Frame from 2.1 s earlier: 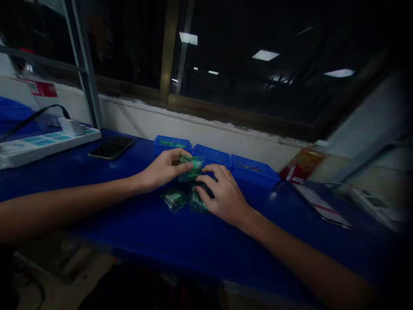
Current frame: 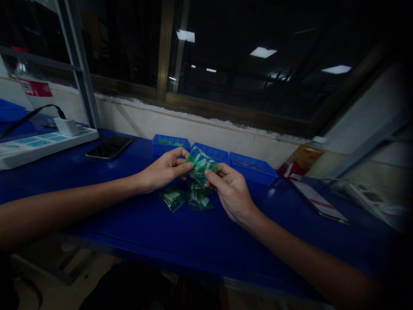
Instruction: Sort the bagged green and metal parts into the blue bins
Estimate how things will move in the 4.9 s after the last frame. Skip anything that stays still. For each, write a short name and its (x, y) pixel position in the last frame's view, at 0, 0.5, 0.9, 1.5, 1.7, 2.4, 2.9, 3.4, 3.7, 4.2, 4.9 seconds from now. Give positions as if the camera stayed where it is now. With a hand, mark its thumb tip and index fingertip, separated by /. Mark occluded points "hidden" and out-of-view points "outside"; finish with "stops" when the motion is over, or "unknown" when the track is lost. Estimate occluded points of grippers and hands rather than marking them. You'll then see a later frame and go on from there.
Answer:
green bag of green parts: (202, 165) (202, 167) (194, 176) (193, 163) (196, 168) (195, 173) (194, 172) (193, 172) (202, 175) (196, 163) (200, 177)
left hand: (196, 165)/(190, 162) (197, 168)/(191, 165) (192, 152)/(192, 172) (193, 161)/(189, 162) (196, 167)/(192, 166) (184, 170)/(195, 169) (180, 168)/(198, 167) (187, 167)/(197, 147) (195, 157)/(199, 165) unknown
right hand: (205, 172)/(209, 174) (209, 172)/(222, 170) (208, 188)/(204, 192) (202, 175)/(207, 179) (201, 177)/(204, 185) (207, 170)/(202, 177) (198, 179)/(199, 180) (200, 180)/(199, 183) (212, 177)/(206, 175) (213, 171)/(209, 169) (210, 180)/(212, 189)

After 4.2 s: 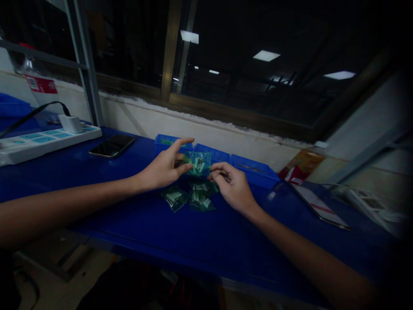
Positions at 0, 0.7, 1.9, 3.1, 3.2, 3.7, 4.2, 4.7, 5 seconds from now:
green bag of green parts: (198, 164) (201, 178) (196, 167) (201, 170) (200, 171) (195, 174) (186, 157) (200, 173) (201, 176)
right hand: (215, 172)/(210, 170) (211, 181)/(214, 190) (210, 178)/(203, 164) (211, 168)/(210, 178) (207, 174)/(208, 182) (208, 183)/(203, 183) (218, 175)/(210, 173) (203, 185)/(201, 196) (208, 181)/(206, 195)

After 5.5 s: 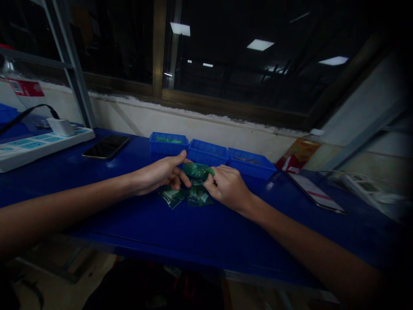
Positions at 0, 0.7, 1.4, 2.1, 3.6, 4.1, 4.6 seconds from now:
green bag of green parts: (197, 173) (193, 163) (207, 165) (186, 152) (201, 165) (196, 172) (200, 176)
left hand: (189, 155)/(193, 167) (184, 162)/(193, 148) (199, 177)/(202, 180) (178, 148)/(181, 155) (187, 166)/(192, 163) (193, 158)/(193, 180) (187, 179)/(199, 171)
right hand: (209, 176)/(208, 182) (210, 169)/(199, 170) (211, 167)/(208, 162) (209, 189)/(191, 180) (208, 163)/(197, 169) (211, 178)/(195, 169) (204, 166)/(205, 182)

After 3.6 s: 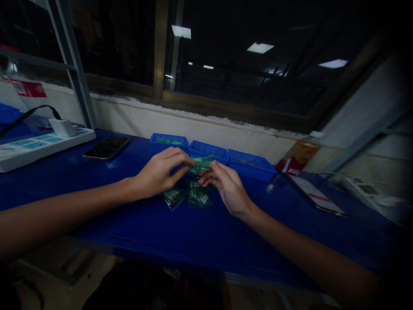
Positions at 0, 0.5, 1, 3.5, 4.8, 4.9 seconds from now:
green bag of green parts: (201, 166) (197, 173) (200, 177) hidden hidden hidden
left hand: (187, 167)/(192, 165) (194, 159)/(194, 181) (187, 180)/(199, 172) (187, 211)/(187, 202) (188, 181)/(189, 180) (188, 181)/(190, 180)
right hand: (208, 164)/(198, 170) (212, 179)/(195, 170) (204, 167)/(206, 183) (192, 185)/(191, 176) (199, 175)/(198, 179) (196, 181)/(196, 180)

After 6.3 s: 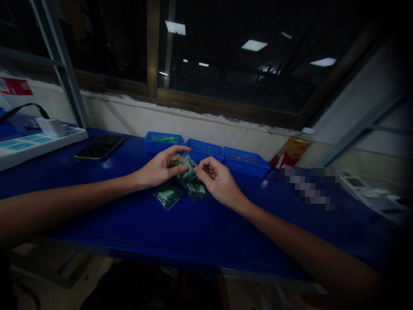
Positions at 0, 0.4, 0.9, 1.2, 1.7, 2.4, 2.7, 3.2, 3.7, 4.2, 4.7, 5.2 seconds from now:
green bag of metal parts: (188, 171) (193, 175) (197, 167) (186, 167) (197, 182) (205, 180) (214, 185) (198, 193) (186, 205) (184, 210) (196, 209) (181, 215)
left hand: (188, 168)/(190, 153) (182, 179)/(188, 187) (184, 152)/(191, 169) (189, 162)/(187, 167) (181, 180)/(196, 181) (193, 168)/(204, 184) (182, 191)/(185, 195) (180, 207)/(180, 182) (165, 209)/(176, 194) (167, 209)/(175, 214) (167, 211)/(180, 210) (166, 210)/(169, 216)
right hand: (195, 167)/(198, 171) (194, 169)/(193, 167) (203, 172)/(193, 166) (198, 184)/(182, 178) (226, 156)/(208, 164) (214, 189)/(207, 186) (212, 215)/(215, 200) (204, 215)/(218, 190) (200, 220)/(194, 203) (195, 219)/(189, 210) (211, 222)/(217, 206) (197, 220)/(190, 222)

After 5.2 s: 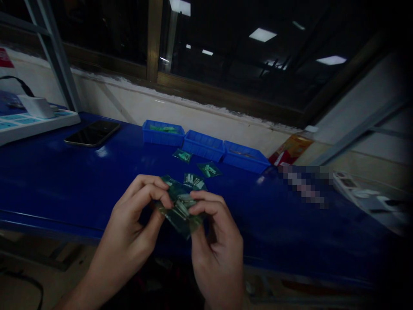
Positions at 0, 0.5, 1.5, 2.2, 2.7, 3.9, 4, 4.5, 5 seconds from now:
green bag of metal parts: (180, 208) (184, 219) (185, 154) (186, 150) (189, 146) (185, 153) stops
left hand: (164, 203)/(167, 209) (163, 211)/(177, 209) (171, 159)/(180, 160) (184, 161)/(188, 157) (188, 155)/(192, 150) (177, 156)/(182, 155) (178, 155)/(181, 154) (186, 156)/(187, 153) (185, 154)/(187, 153)
right hand: (196, 214)/(189, 215) (208, 221)/(196, 208) (192, 157)/(185, 144) (195, 152)/(188, 149) (195, 156)/(188, 153) (192, 152)/(187, 150) (192, 154)/(188, 152) (190, 157)/(186, 158) (187, 159)/(183, 161)

